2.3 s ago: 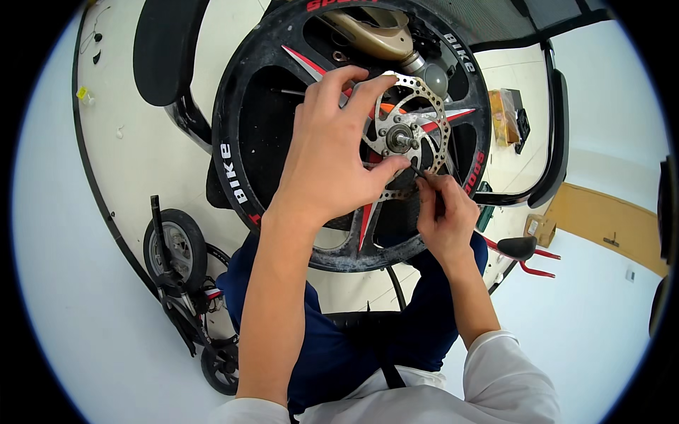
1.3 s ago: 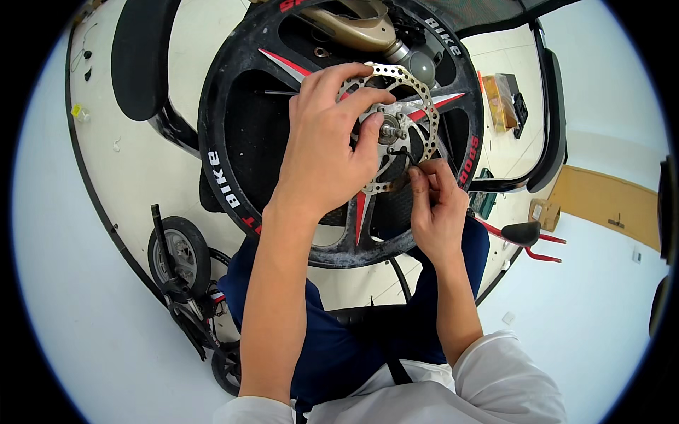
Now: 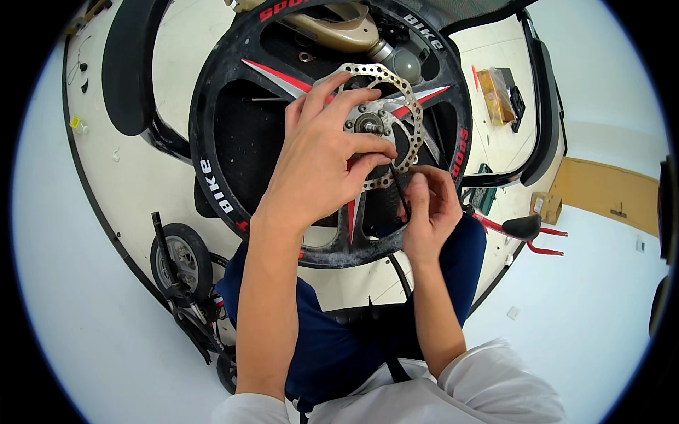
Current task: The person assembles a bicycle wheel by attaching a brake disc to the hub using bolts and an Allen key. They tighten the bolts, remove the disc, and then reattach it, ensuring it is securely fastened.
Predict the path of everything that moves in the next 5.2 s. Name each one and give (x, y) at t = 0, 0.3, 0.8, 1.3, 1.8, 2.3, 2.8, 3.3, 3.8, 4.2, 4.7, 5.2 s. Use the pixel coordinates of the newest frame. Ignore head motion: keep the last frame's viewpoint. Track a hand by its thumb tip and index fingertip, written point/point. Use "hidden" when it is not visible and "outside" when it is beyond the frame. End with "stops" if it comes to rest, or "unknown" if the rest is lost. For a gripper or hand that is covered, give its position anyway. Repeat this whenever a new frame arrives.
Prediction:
black three-spoke bicycle wheel with brake disc: (339, 122) (347, 119) (348, 122) (352, 123) (358, 120) (341, 121) (345, 118) (341, 119) (335, 118) (337, 117) (340, 118) (352, 121)
black Allen key: (400, 191) (399, 180) (386, 176) (408, 142) (395, 153) (385, 158) (388, 143) (385, 152) (391, 152) (376, 155) (383, 154) (379, 172)
left hand: (374, 161)/(383, 153) (367, 118)/(380, 97) (417, 103)/(390, 99) (420, 120)/(391, 111) (326, 89)/(325, 78) (345, 90)/(336, 100) (317, 124)/(321, 139) (317, 111)/(295, 110) (363, 160)/(388, 145) (361, 155)/(378, 146) (361, 159)/(380, 149) (365, 152)/(375, 148)
right hand: (414, 175)/(409, 176) (435, 177)/(422, 180) (426, 181)/(410, 192) (471, 102)/(462, 120) (405, 156)/(405, 143) (382, 166)/(388, 176) (385, 148)/(390, 158) (384, 158)/(390, 168) (378, 155)/(385, 165) (370, 153)/(372, 166) (373, 164)/(377, 169) (381, 185)/(375, 193)

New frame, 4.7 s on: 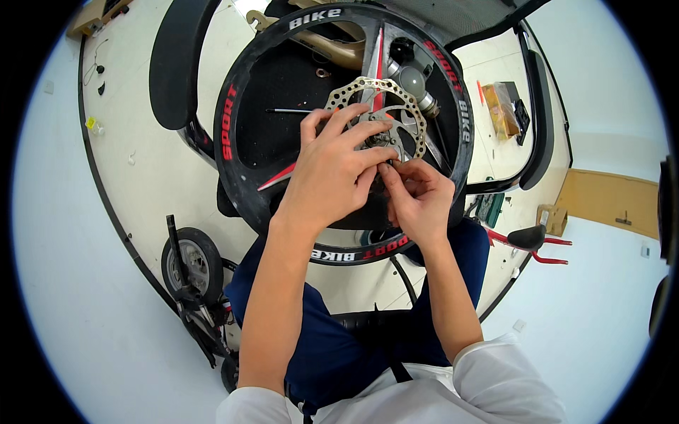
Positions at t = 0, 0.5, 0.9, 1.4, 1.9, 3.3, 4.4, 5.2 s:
black three-spoke bicycle wheel with brake disc: (352, 130) (364, 133) (365, 131) (363, 123) (369, 122) (352, 133) (362, 131) (362, 128)
black Allen key: (390, 163) (387, 180) (385, 189) (383, 186) (409, 162) (378, 170) (379, 185) (412, 166)
left hand: (371, 167)/(388, 158) (374, 161)/(384, 157) (415, 109)/(409, 96) (393, 124)/(407, 102) (396, 105)/(406, 89) (362, 164)/(372, 152) (398, 99)/(394, 91) (389, 103)/(395, 90)
right hand: (382, 172)/(385, 177) (389, 192)/(384, 200) (403, 190)/(392, 201) (391, 189)/(396, 212) (393, 157)/(410, 163) (374, 178)/(373, 188) (405, 185)/(406, 191) (419, 173)/(430, 160)

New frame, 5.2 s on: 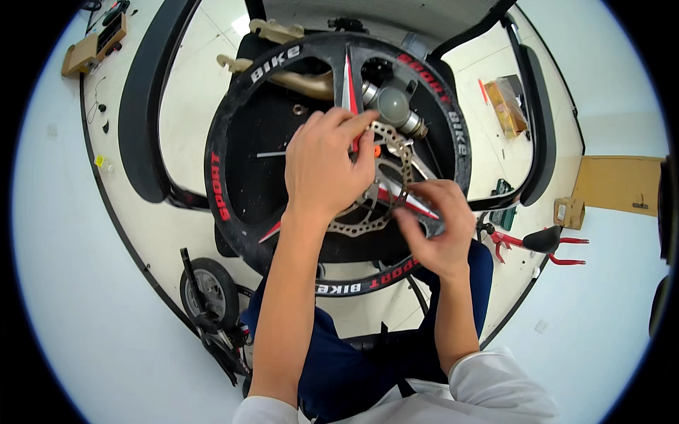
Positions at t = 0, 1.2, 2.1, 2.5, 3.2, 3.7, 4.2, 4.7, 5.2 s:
black Allen key: (398, 198) (351, 178) (352, 178) (357, 181) (360, 220) (361, 212) (372, 207) (362, 208) (367, 214)
left hand: (366, 134)/(373, 118) (332, 181)/(340, 167) (333, 173)/(343, 159) (333, 179)/(347, 168) (368, 207)/(357, 173) (359, 188)/(354, 169) (346, 183)/(349, 166) (347, 191)/(352, 173) (363, 186)/(354, 173)
right hand: (406, 204)/(416, 189) (354, 184)/(359, 180) (348, 185)/(355, 182) (354, 190)/(360, 182) (404, 228)/(432, 203) (357, 233)/(365, 228) (370, 235)/(374, 230) (358, 240)/(360, 241) (368, 237)/(372, 228)

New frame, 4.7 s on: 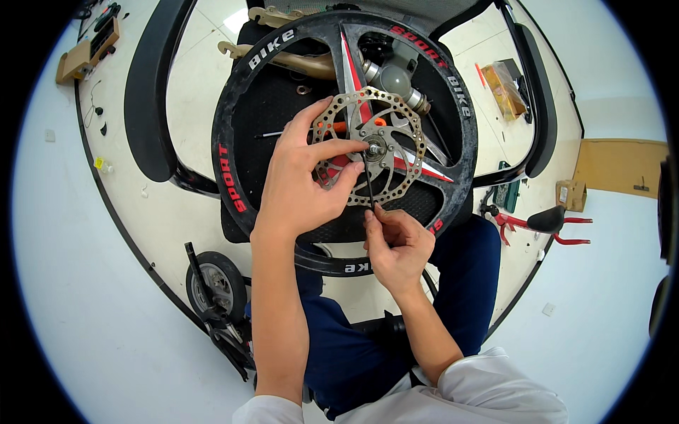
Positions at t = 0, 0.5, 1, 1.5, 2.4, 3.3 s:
black Allen key: (369, 185) (374, 190) (374, 195) (376, 194) (387, 166) (394, 154)
left hand: (354, 166)/(358, 147) (370, 160)/(360, 148) (365, 154)/(358, 146) (369, 154)/(361, 146) (356, 166)/(357, 147) (346, 146)/(358, 128)
right hand: (367, 217)/(369, 218) (376, 214)/(380, 204) (384, 213)/(429, 131) (387, 215)/(426, 132) (410, 181)/(410, 169) (407, 170)/(408, 165)

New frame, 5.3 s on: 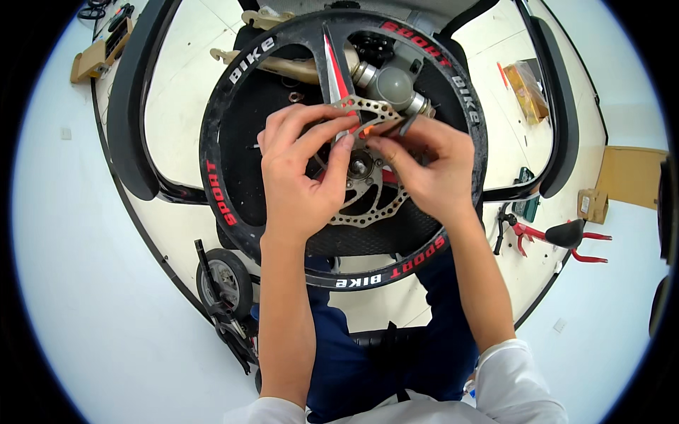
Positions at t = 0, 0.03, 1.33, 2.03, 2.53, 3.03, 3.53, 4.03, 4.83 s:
black three-spoke bicycle wheel with brake disc: (348, 151) (350, 153) (344, 162) (341, 158) (346, 155) (359, 168) (344, 169) (344, 156) (340, 160)
black Allen key: (390, 126) (397, 141) (382, 167) (397, 134) (403, 130) (399, 126) (395, 123) (390, 120) (414, 137)
left hand: (347, 145)/(351, 124) (349, 146)/(353, 123) (363, 155)/(369, 131) (371, 152)/(373, 134) (366, 151)/(375, 136) (372, 142)/(362, 129) (367, 148)/(354, 134) (358, 152)/(357, 132) (358, 148)/(361, 136)
right hand: (375, 149)/(379, 138) (376, 152)/(378, 139) (390, 169)/(384, 143) (394, 141)/(381, 112) (384, 141)/(390, 130) (372, 294)/(373, 253) (402, 341)/(400, 309) (369, 143)/(368, 123) (412, 136)/(404, 123)

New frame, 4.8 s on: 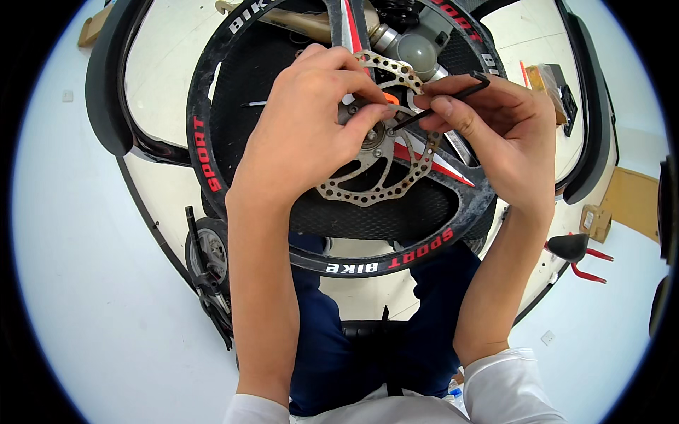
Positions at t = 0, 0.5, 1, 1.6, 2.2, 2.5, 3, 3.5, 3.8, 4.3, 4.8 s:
black Allen key: (440, 103) (456, 124) (445, 94) (444, 96) (414, 71) (408, 73) (411, 89) (384, 74) (381, 60) (393, 70) (383, 100)
left hand: (371, 110)/(376, 97) (380, 131)/(394, 121) (391, 127)/(396, 102) (394, 129)/(395, 110) (349, 95)/(363, 75) (344, 105)/(355, 90) (343, 111)/(357, 92) (342, 110)/(349, 87) (337, 113)/(350, 90) (332, 117)/(344, 95) (327, 134)/(342, 114)
right hand: (439, 100)/(429, 85) (428, 132)/(403, 100) (421, 117)/(421, 90) (429, 119)/(420, 102) (397, 90)/(389, 64) (389, 92)/(380, 69) (388, 100)/(369, 77) (375, 96)/(368, 70) (370, 100)/(362, 71) (373, 86)/(366, 67) (366, 123)/(354, 105)

